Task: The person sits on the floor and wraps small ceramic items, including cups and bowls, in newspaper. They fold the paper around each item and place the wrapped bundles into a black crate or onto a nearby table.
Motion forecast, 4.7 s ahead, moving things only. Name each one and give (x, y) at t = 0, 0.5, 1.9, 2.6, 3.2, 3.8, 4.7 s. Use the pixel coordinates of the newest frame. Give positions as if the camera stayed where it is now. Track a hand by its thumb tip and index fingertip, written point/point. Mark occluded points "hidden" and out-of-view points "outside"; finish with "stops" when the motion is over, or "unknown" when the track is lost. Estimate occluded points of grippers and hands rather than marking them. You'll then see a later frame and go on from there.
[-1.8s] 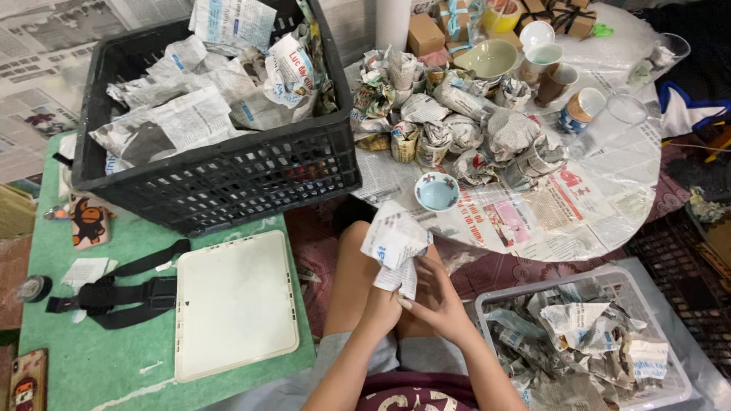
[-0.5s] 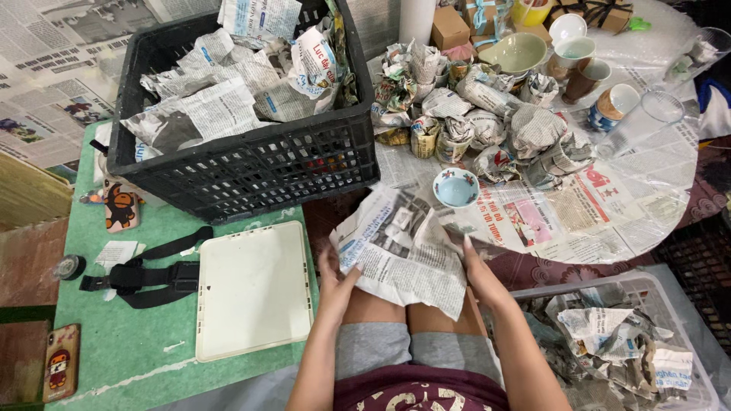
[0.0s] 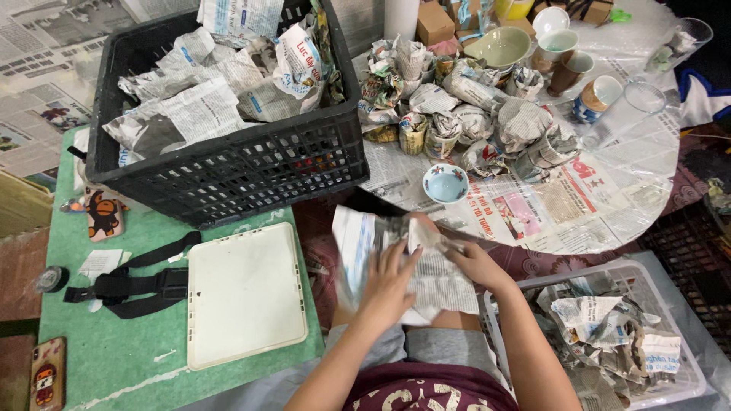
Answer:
newspaper sheet with blue headline: (405, 266) (412, 269) (396, 279) (417, 271) (410, 272) (398, 280) (405, 275)
small blue patterned bowl: (444, 184) (444, 186) (415, 271) (401, 272) (402, 278) (397, 278) (404, 276)
left hand: (412, 299)/(416, 250) (450, 293)/(440, 246) (356, 257)/(345, 253) (401, 275)/(400, 264) (394, 266)/(395, 250) (369, 233)/(371, 221) (393, 246)/(395, 236)
right hand: (446, 254)/(443, 243) (453, 190)/(450, 199) (437, 267)/(444, 270) (428, 259)/(439, 245) (416, 277)/(415, 269) (412, 279)/(409, 272) (437, 285)/(444, 256)

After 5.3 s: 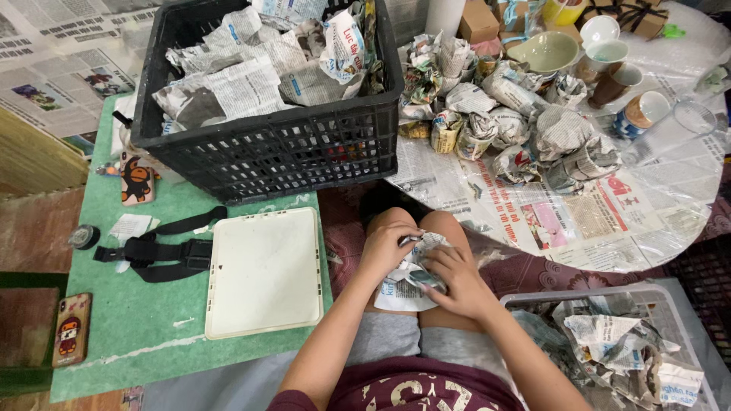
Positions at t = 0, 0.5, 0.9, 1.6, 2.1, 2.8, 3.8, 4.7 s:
newspaper sheet with blue headline: (415, 274) (416, 271) (414, 267) (414, 259) (423, 260) (426, 261) (421, 262) (407, 274)
left hand: (416, 242)/(420, 233) (416, 241)/(421, 230) (413, 242)/(413, 230) (396, 288)/(401, 259) (423, 270)/(421, 252) (399, 219)/(422, 224) (421, 271)/(419, 262) (398, 258)/(411, 238)
right hand: (423, 289)/(423, 265) (450, 304)/(422, 272) (431, 294)/(426, 282) (432, 279)/(432, 278) (425, 293)/(429, 278) (429, 294)/(423, 283) (420, 294)/(418, 284) (414, 266)/(410, 244)

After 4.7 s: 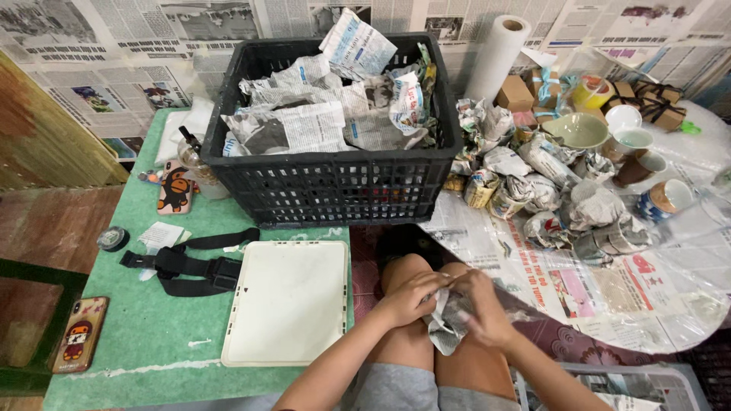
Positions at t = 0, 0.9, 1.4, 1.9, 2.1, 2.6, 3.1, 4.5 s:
newspaper sheet with blue headline: (447, 317) (440, 302) (444, 303) (457, 310) (456, 324) (463, 327) (456, 316) (454, 302)
colorful crumpled newspaper piece: (428, 82) (423, 76) (433, 104) (488, 252) (447, 305) (465, 306) (454, 305) (456, 302)
left hand: (437, 300)/(451, 281) (426, 291)/(439, 276) (428, 293)/(442, 278) (446, 300)/(449, 269) (449, 308)/(448, 268) (445, 307)/(458, 276) (444, 298)/(444, 270) (438, 291)/(445, 274)
right hand: (457, 311)/(453, 288) (427, 118)/(436, 110) (455, 133)/(463, 83) (516, 240)/(507, 227) (468, 297)/(467, 279) (471, 315)/(469, 285) (465, 323)/(454, 301) (466, 337)/(474, 333)

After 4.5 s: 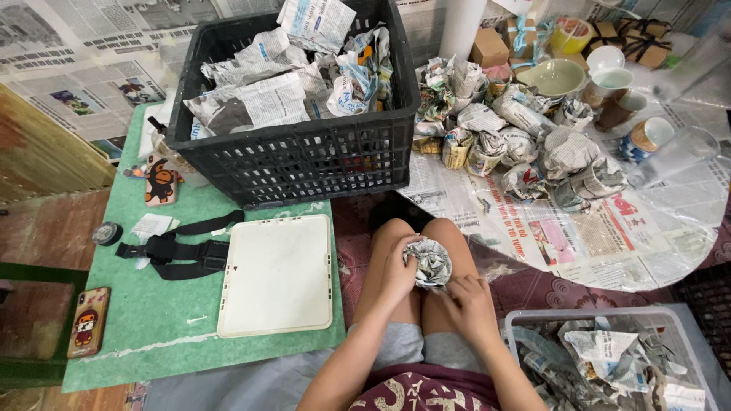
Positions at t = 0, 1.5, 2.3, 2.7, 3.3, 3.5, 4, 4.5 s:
newspaper sheet with blue headline: (428, 264) (471, 241) (455, 240) (456, 239) (454, 244) (460, 248) (459, 248) (454, 244)
colorful crumpled newspaper piece: (428, 263) (472, 237) (455, 235) (455, 235) (454, 242) (460, 247) (459, 248) (453, 245)
left hand: (413, 255)/(418, 238) (459, 255)/(458, 233) (439, 238)/(435, 212) (440, 237)/(440, 216) (440, 231)/(441, 210) (453, 234)/(443, 208) (451, 236)/(446, 212) (444, 236)/(440, 215)
right hand: (440, 295)/(448, 290) (476, 246)/(489, 230) (456, 249)/(461, 226) (463, 250)/(462, 231) (464, 256)/(465, 233) (477, 249)/(486, 230) (475, 242)/(474, 226) (467, 242)/(472, 226)

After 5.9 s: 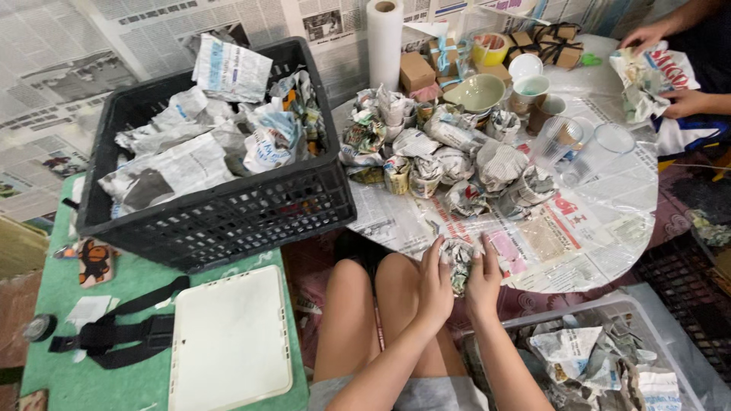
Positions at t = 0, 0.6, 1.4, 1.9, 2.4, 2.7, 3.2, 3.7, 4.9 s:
newspaper sheet with blue headline: (459, 265) (521, 259) (567, 206) stops
colorful crumpled newspaper piece: (459, 264) (520, 260) (570, 204) stops
green spouted bowl: (477, 92) (477, 92) (477, 92) (480, 93) (487, 78) (521, 128) (528, 240) (527, 231) (532, 235)
small white dish: hidden hidden hidden hidden (469, 99) (469, 99) (469, 99) (469, 99) (477, 84)
left hand: (445, 259)/(440, 238) (489, 234)/(481, 221) (474, 221)/(453, 215) (445, 211)/(449, 210) (443, 219)/(446, 211) (452, 198)/(447, 181) (503, 241)/(501, 228) (510, 243)/(510, 227) (449, 172)/(454, 170)
right hand: (476, 252)/(477, 236) (540, 254)/(546, 249) (598, 187)/(613, 182) (491, 107)/(483, 101) (502, 92)/(498, 92) (543, 162)/(538, 151) (536, 275)/(534, 262) (523, 217)/(535, 214) (494, 78)/(499, 79)

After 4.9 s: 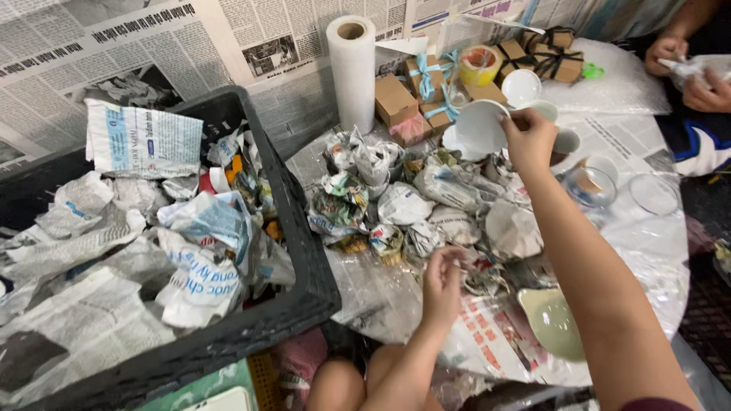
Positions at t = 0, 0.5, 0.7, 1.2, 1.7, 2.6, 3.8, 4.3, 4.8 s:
small white dish: (482, 126) (447, 287) (434, 297) (431, 299) (433, 310) stops
left hand: (459, 257)/(466, 252) (435, 297)/(439, 297) (428, 305)/(434, 303) (439, 309)/(443, 307) (487, 378)/(496, 375) outside outside outside outside
right hand: (504, 116)/(510, 116) (471, 285)/(470, 283) (469, 323)/(465, 308) (556, 399)/(562, 386) outside outside outside outside outside

